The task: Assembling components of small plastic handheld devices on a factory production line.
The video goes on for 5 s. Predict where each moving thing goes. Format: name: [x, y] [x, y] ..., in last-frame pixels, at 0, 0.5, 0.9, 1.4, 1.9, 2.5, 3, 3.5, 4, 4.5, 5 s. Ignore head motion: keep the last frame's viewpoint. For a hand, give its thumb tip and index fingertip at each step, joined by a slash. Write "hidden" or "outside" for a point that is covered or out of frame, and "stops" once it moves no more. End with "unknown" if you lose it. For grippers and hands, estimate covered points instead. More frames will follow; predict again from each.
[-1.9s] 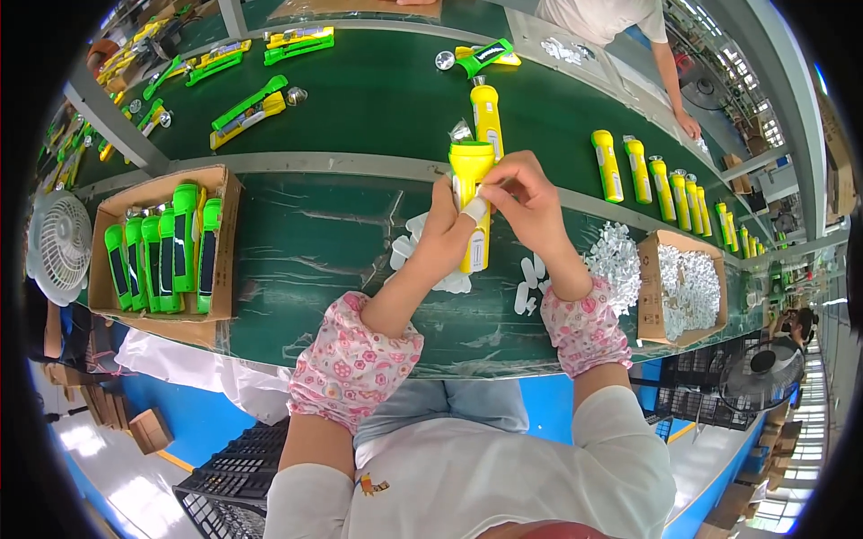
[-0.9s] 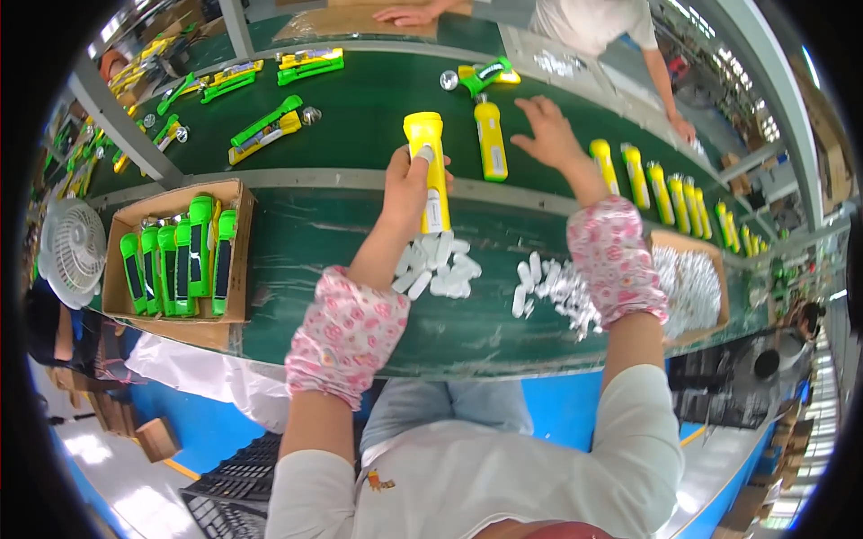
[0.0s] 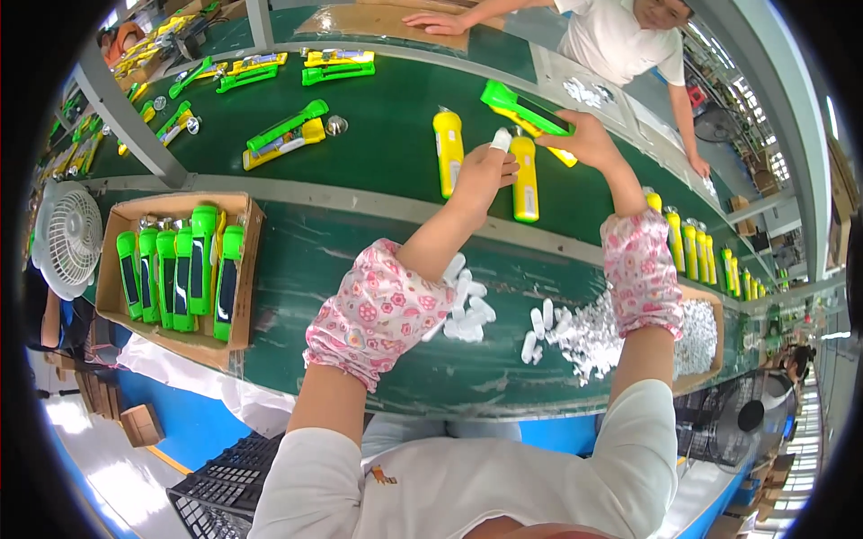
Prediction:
yellow and green flashlight: [529, 117] [465, 212] [448, 227] [477, 240] [478, 240] [512, 294] [504, 262] [467, 256] [457, 258] [459, 243] [437, 218]
white oval plastic cover: hidden hidden hidden hidden hidden [516, 261] [491, 234] [443, 217] hidden hidden hidden
left hand: [499, 141]/[502, 143] [438, 196]/[466, 187] [435, 201]/[457, 190] [432, 205]/[481, 198] [442, 206]/[484, 194] [495, 254]/[512, 237] [479, 227]/[496, 214] [442, 212]/[454, 204] [445, 222]/[455, 211] [439, 207]/[449, 199] [399, 186]/[425, 179]
right hand: [541, 142]/[550, 122] [469, 254]/[488, 204] [589, 196]/[593, 186] [482, 293]/[491, 275] [491, 313]/[490, 298] [521, 258]/[520, 247] [514, 263]/[542, 217] [503, 265]/[501, 233] [484, 276]/[489, 234] [463, 287]/[471, 238] [628, 340]/[743, 263]

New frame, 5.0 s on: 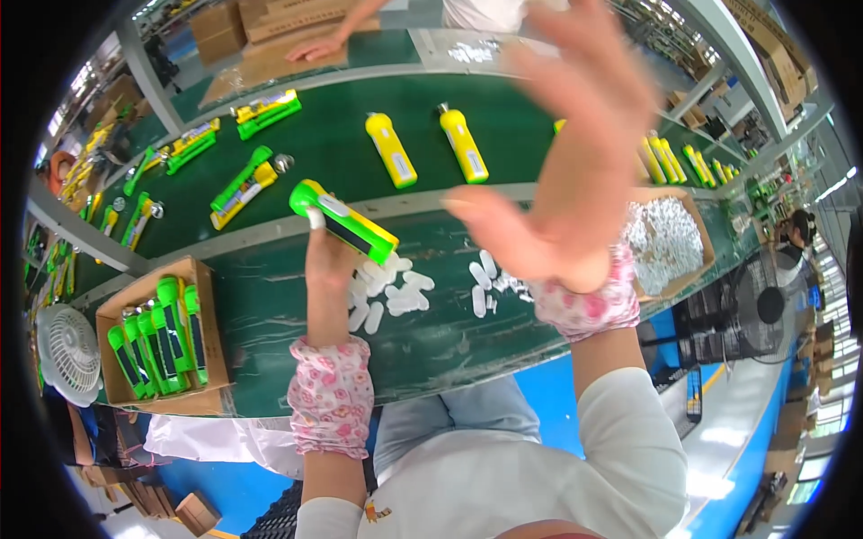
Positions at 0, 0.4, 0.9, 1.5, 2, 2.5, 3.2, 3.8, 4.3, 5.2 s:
yellow and green flashlight: [344, 222] [351, 248] [361, 246] [340, 229] [287, 290] [317, 256] [244, 322] [321, 165] [320, 193] [320, 193]
yellow and green flashlight: [244, 187] [244, 187] [244, 187] [244, 187] [244, 187] [244, 187] [244, 187] [244, 187] [277, 192] [341, 223]
left hand: [310, 209]/[332, 195] [314, 226]/[343, 215] [295, 216]/[337, 214] [332, 215]/[359, 208] [379, 217]/[388, 198] [406, 232]/[392, 209] [374, 217]/[379, 205] [305, 162]/[282, 146] [291, 197]/[274, 178] [327, 201]/[359, 196]
right hand: [450, 239]/[494, 83] [456, 230]/[468, 180] [611, 90]/[618, 74] [538, 255]/[533, 246] [524, 194]/[521, 186] [412, 217]/[406, 207] [396, 241]/[395, 199] [372, 177]/[383, 152] [411, 85]/[423, 67] [421, 240]/[420, 233]

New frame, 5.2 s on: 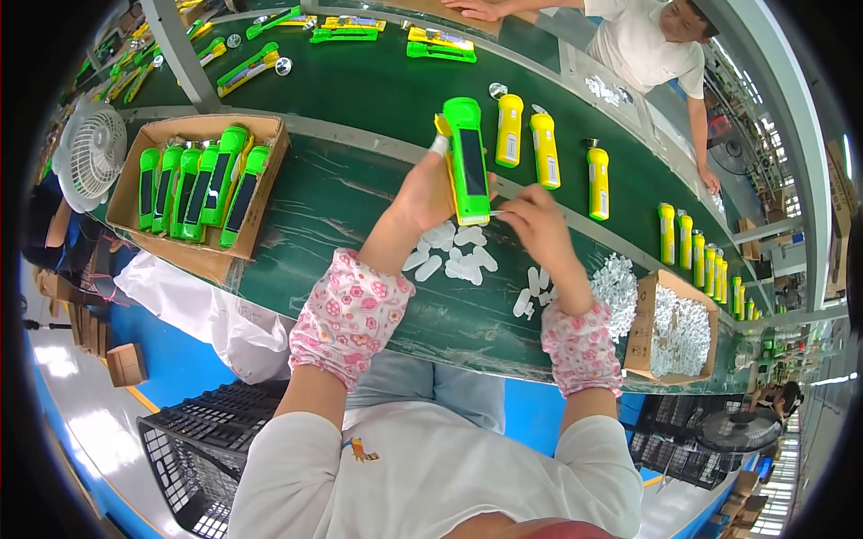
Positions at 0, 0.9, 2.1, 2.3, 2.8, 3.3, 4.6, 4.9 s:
yellow and green flashlight: [465, 162] [488, 185] [454, 176] [463, 172] [489, 159] [466, 165] [493, 177] [494, 174]
white oval plastic cover: [496, 213] [494, 178] hidden hidden hidden hidden hidden hidden
left hand: [447, 136]/[476, 149] [477, 166]/[495, 155] [442, 170]/[460, 169] [463, 177]/[469, 169] [433, 141]/[459, 145] [409, 129]/[436, 143] [483, 183]/[484, 162] [489, 185]/[486, 161]
right hand: [505, 217]/[507, 210] [495, 176]/[501, 166] [469, 217]/[480, 182] [468, 218]/[481, 181] [461, 213]/[478, 172] [675, 193]/[694, 175] [504, 179]/[502, 171] [502, 175]/[504, 169]

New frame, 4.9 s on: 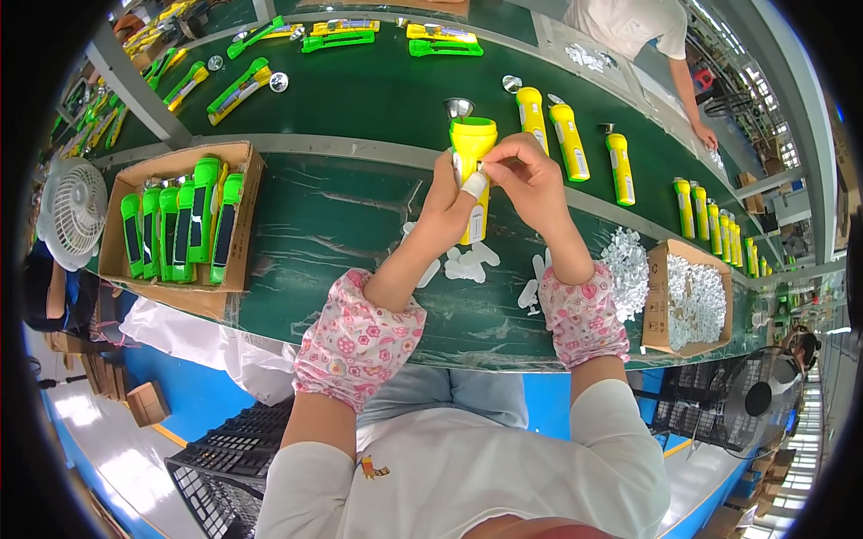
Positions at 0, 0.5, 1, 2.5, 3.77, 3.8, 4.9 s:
yellow and green flashlight: [472, 179] [469, 139] [442, 112] [501, 123] stops
yellow and green flashlight: [444, 40] [444, 40] [444, 40] [447, 155] [517, 211] [518, 212] [472, 192]
left hand: [475, 181]/[468, 155] [470, 123]/[470, 117] [466, 116]/[432, 87] [440, 145]/[460, 136] [500, 194]/[519, 185] [496, 190]/[515, 182] [460, 176]/[465, 167]
right hand: [487, 168]/[488, 161] [508, 108]/[509, 106] [477, 77]/[484, 32] [478, 223]/[476, 211] [513, 212]/[519, 163] [513, 210]/[522, 155] [508, 210]/[501, 190]

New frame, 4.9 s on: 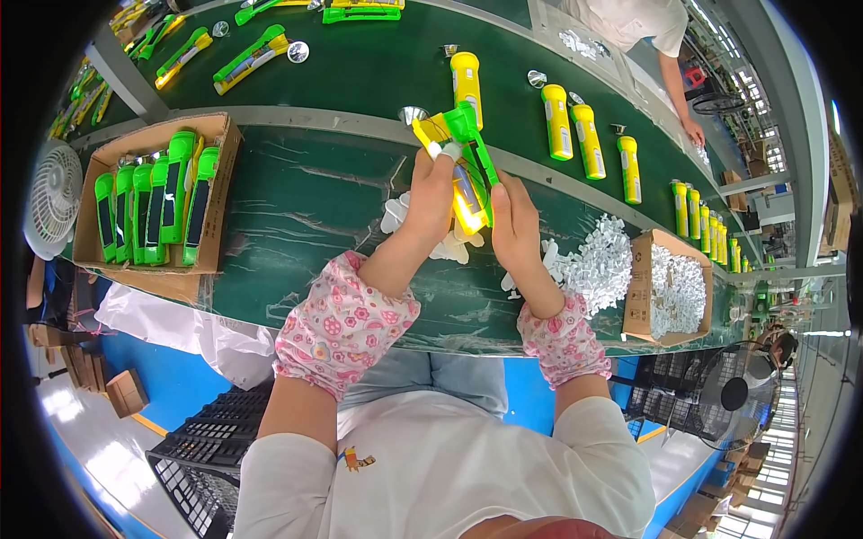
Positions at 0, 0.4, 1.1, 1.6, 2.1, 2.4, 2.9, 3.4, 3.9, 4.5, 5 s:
yellow and green flashlight: [461, 170] [457, 174] [431, 162] [447, 156] [475, 173] [475, 179] [480, 178] [450, 162] [455, 77] [478, 84] [478, 84]
yellow and green flashlight: [251, 59] [251, 59] [251, 59] [251, 59] [251, 59] [251, 59] [251, 59] [251, 59] [303, 48] [394, 71] [399, 147]
small white switch button: hidden hidden hidden hidden hidden [511, 176] [487, 161] hidden hidden hidden hidden
left hand: [449, 152]/[454, 144] [456, 158]/[462, 150] [412, 131]/[436, 144] [432, 136]/[449, 136] [467, 157]/[470, 144] [469, 160]/[476, 143] [477, 175]/[469, 144] [439, 136]/[450, 128] [296, 53]/[276, 44] [368, 101]/[360, 76] [368, 148]/[369, 137]
right hand: [499, 189]/[492, 169] [469, 208]/[481, 167] [516, 223]/[522, 194] [543, 241]/[546, 235] [529, 225]/[529, 219] [520, 179]/[520, 172] [486, 161]/[502, 132] [442, 190]/[454, 140] [429, 88]/[450, 77] [431, 92]/[463, 64] [439, 152]/[436, 130]

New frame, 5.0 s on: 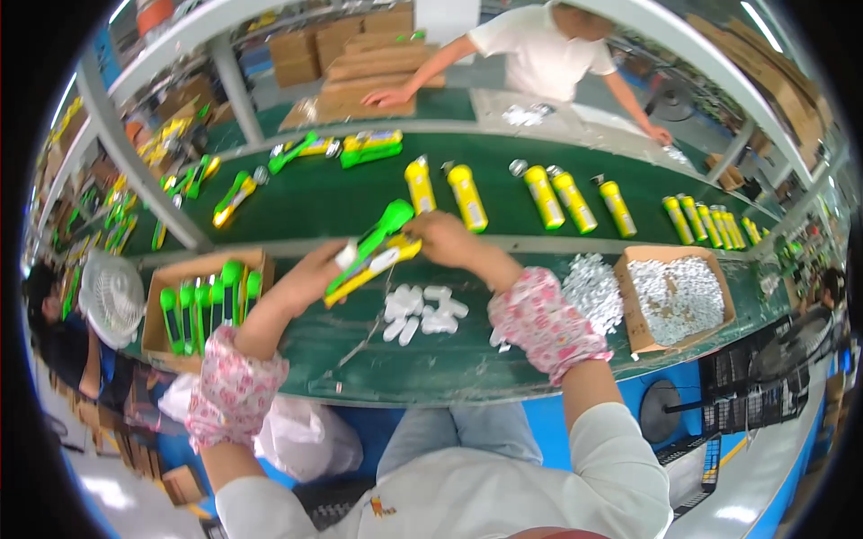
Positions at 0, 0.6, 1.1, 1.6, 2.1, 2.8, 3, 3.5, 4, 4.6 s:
yellow and green flashlight: [372, 252] [377, 242] [390, 241] [394, 246] [428, 261] [438, 270] [413, 251] [369, 248] [371, 249] [374, 235]
white oval plastic cover: hidden [433, 292] [455, 249] [420, 243] [451, 258] [451, 266] [432, 247] [377, 239] stops
left hand: [349, 257]/[355, 251] [381, 236]/[401, 232] [389, 232]/[412, 231] [389, 231]/[421, 218] [433, 250]/[454, 241] [445, 255]/[460, 253] [419, 239]/[439, 235] [378, 233]/[387, 228] [388, 240]/[389, 233] [405, 256]/[394, 226]
right hand: [413, 249]/[406, 234] [440, 300]/[448, 282] [451, 248]/[453, 242] [434, 243]/[422, 227] [461, 251]/[441, 236] [456, 260]/[433, 199] [441, 245]/[436, 188] [423, 244]/[419, 230] [418, 250]/[411, 239] [418, 255]/[410, 231]

